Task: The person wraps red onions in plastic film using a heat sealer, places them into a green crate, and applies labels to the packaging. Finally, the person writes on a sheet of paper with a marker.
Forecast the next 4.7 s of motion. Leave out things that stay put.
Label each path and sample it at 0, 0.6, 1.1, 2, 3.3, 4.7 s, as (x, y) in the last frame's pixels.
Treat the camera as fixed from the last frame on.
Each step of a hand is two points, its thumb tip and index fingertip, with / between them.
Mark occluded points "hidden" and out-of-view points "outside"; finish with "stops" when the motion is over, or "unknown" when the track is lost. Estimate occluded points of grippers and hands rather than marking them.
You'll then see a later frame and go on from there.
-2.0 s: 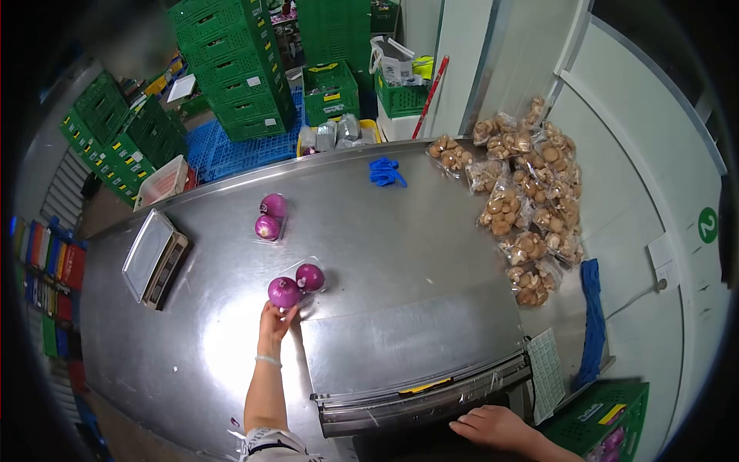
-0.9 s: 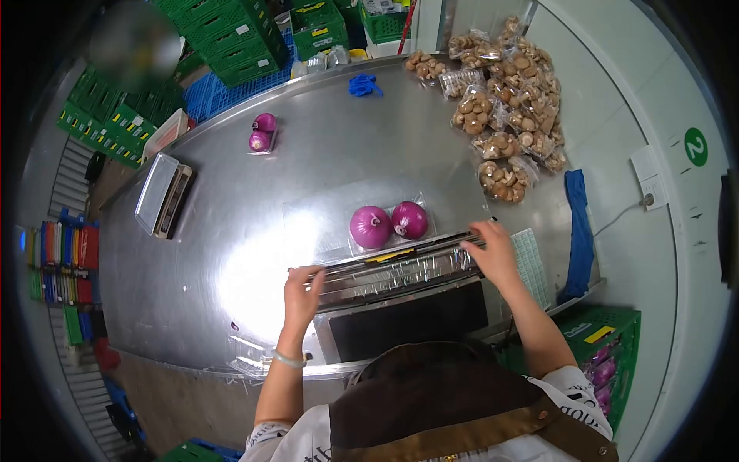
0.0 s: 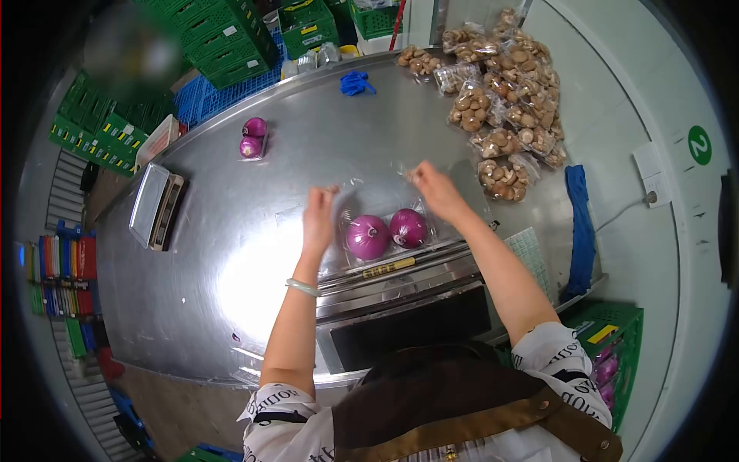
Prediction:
clear tray of two red onions: (387, 233) (397, 265) (416, 337) (440, 346) (584, 443) hidden
clear plastic wrapping film: (379, 208) (394, 261) (407, 300) (397, 287) stops
left hand: (331, 197)/(329, 205) (354, 240)/(362, 266) (386, 322)/(371, 331) (399, 326)/(407, 316) (574, 433)/(585, 430) (262, 234)/(260, 222)
right hand: (417, 178)/(418, 180) (421, 222)/(428, 241) (446, 308)/(447, 312) (491, 330)/(491, 328) (603, 449)/(603, 436) (499, 399)/(496, 392)

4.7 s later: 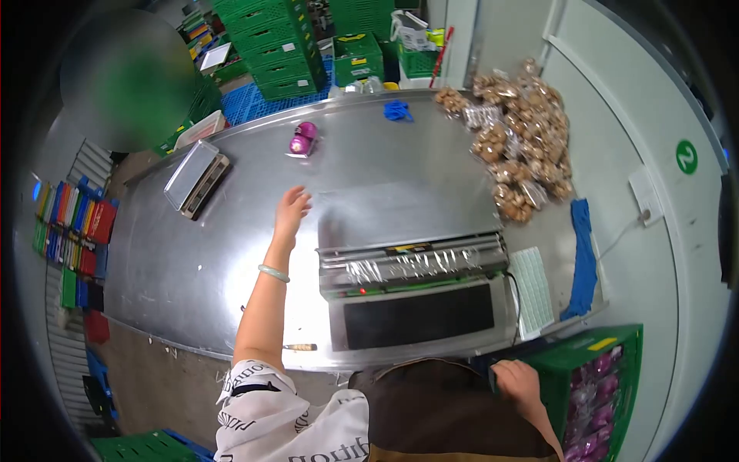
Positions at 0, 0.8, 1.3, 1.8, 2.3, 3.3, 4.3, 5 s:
clear tray of two red onions: (304, 139) (302, 140) (286, 210) (374, 205) (412, 217) (412, 217) (426, 316) (443, 340)
clear plastic wrapping film: (413, 266) (413, 266) (413, 266) (413, 266) (416, 265) (407, 213) (423, 284) (423, 265)
left hand: (309, 195)/(307, 189) (302, 157)/(304, 159) (280, 236)/(273, 226) (342, 228)/(345, 204) (346, 249)/(343, 244) (386, 194)/(380, 190) (395, 297)/(383, 307) (395, 307)/(396, 301)
right hand: (500, 379)/(497, 368) (416, 303)/(411, 291) (430, 316)/(420, 302) (417, 213)/(415, 190) (474, 239)/(478, 223) (431, 187)/(433, 190) (459, 290)/(458, 298) (500, 335)/(503, 333)

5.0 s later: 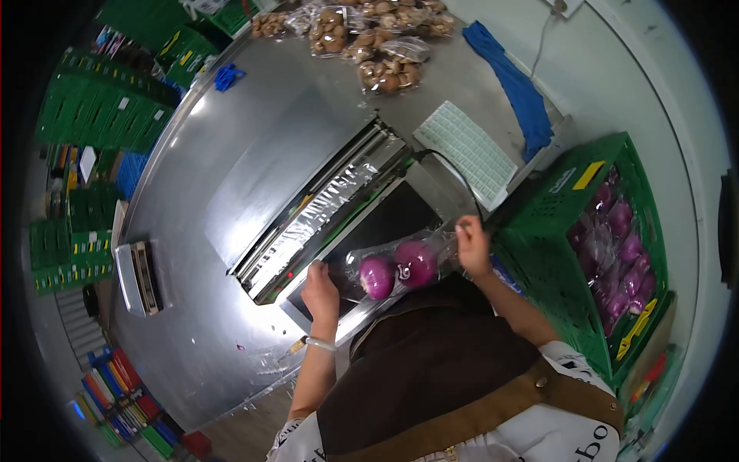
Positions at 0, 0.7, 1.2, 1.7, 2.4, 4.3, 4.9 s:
clear tray of two red onions: (396, 270) (470, 377) (586, 380) (635, 372) (615, 335) stops
sheet of green and white labels: (465, 154) (465, 154) (465, 154) (465, 154) (465, 154) hidden (571, 340)
left hand: (326, 270)/(322, 265) (498, 347)/(495, 331) (598, 344)/(596, 341) (623, 333)/(627, 335) (600, 340)/(611, 339) unknown
right hand: (457, 226)/(460, 221) (469, 352)/(459, 338) (621, 395)/(626, 369) (645, 387)/(642, 377) (635, 333)/(631, 329) unknown

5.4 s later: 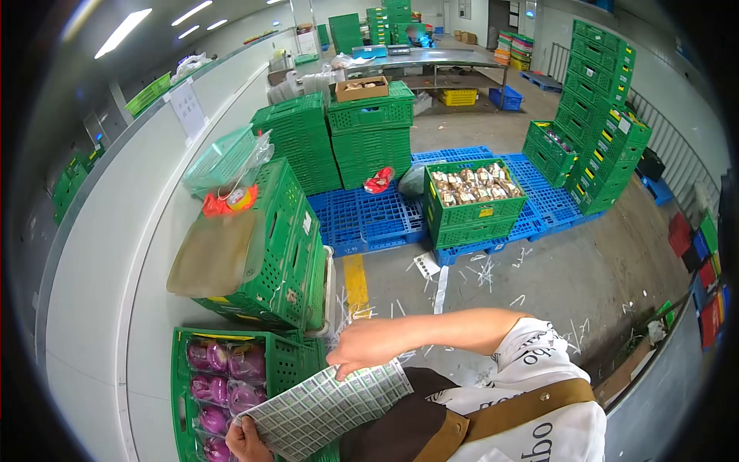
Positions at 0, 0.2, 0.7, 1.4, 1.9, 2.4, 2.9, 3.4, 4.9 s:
sheet of green and white labels: (327, 409) (333, 408) (329, 418) (326, 420) (320, 412) (309, 412) (300, 411) (308, 428) outside
left hand: (244, 416)/(252, 420) (253, 415)/(253, 411) (242, 429)/(252, 433) (262, 428)/(257, 425) (249, 417)/(247, 422) (242, 415)/(239, 415) (237, 428)/(240, 431) (249, 452)/(250, 452) outside
right hand: (343, 383)/(349, 363) (348, 385)/(354, 365) (338, 392)/(347, 374) (329, 389)/(336, 373) (312, 380)/(319, 369) (294, 376)/(307, 365) (265, 378)/(255, 364) (257, 414)/(251, 414) (228, 397)/(221, 397)

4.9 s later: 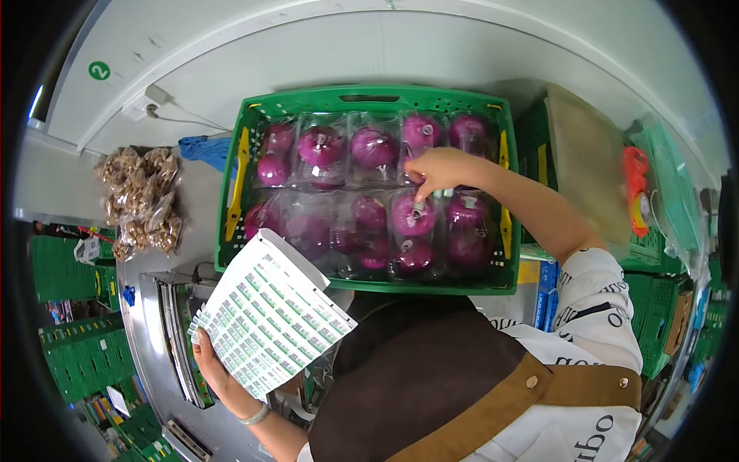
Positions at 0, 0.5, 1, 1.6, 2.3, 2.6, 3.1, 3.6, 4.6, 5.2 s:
sheet of green and white labels: (273, 314) (260, 330) (267, 315) (278, 316) (279, 305) (283, 295) (279, 281) (285, 282) (278, 257) (321, 261)
left hand: (199, 330)/(209, 325) (201, 350)/(206, 346) (211, 319)/(214, 324) (225, 300)/(228, 302) (224, 319)/(227, 319) (227, 304)/(230, 304) (227, 278)/(231, 281) (233, 283)/(237, 285) (228, 244)/(247, 248) (229, 258)/(248, 258)
right hand: (420, 196)/(417, 180) (352, 188)/(348, 171) (259, 232)/(254, 215) (236, 296)/(234, 286) (257, 151)/(257, 142) (274, 123)/(270, 121) (288, 121)/(282, 116) (288, 125)/(288, 120) (246, 236)/(231, 220) (353, 110)/(355, 108)

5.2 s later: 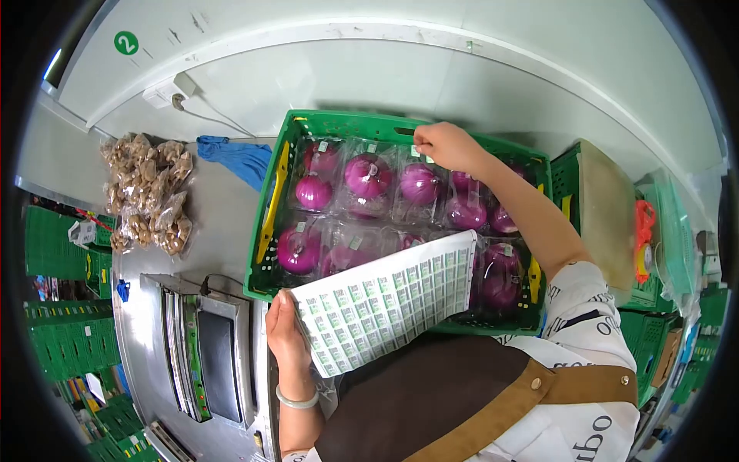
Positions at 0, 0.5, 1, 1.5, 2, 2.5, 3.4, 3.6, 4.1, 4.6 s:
sheet of green and white labels: (385, 303) (391, 301) (398, 295) (410, 300) (448, 333) (431, 322) (296, 305) (304, 276) (571, 269) (588, 348)
left hand: (280, 292)/(302, 294) (290, 290)/(310, 287) (299, 277)/(319, 275) (301, 266)/(298, 268) (454, 296)/(447, 292) (434, 283)/(425, 282) (233, 289)/(241, 276) (251, 260)/(268, 236) (525, 218)/(537, 207) (578, 300)/(583, 293)
right hand: (417, 148)/(418, 146) (471, 159)/(466, 154) (465, 253)/(464, 225) (480, 268)/(479, 260) (483, 290)/(488, 281) (532, 183)/(530, 180) (432, 196)/(438, 172) (439, 236)/(436, 204) (535, 354)/(580, 335) (565, 401)/(591, 397)

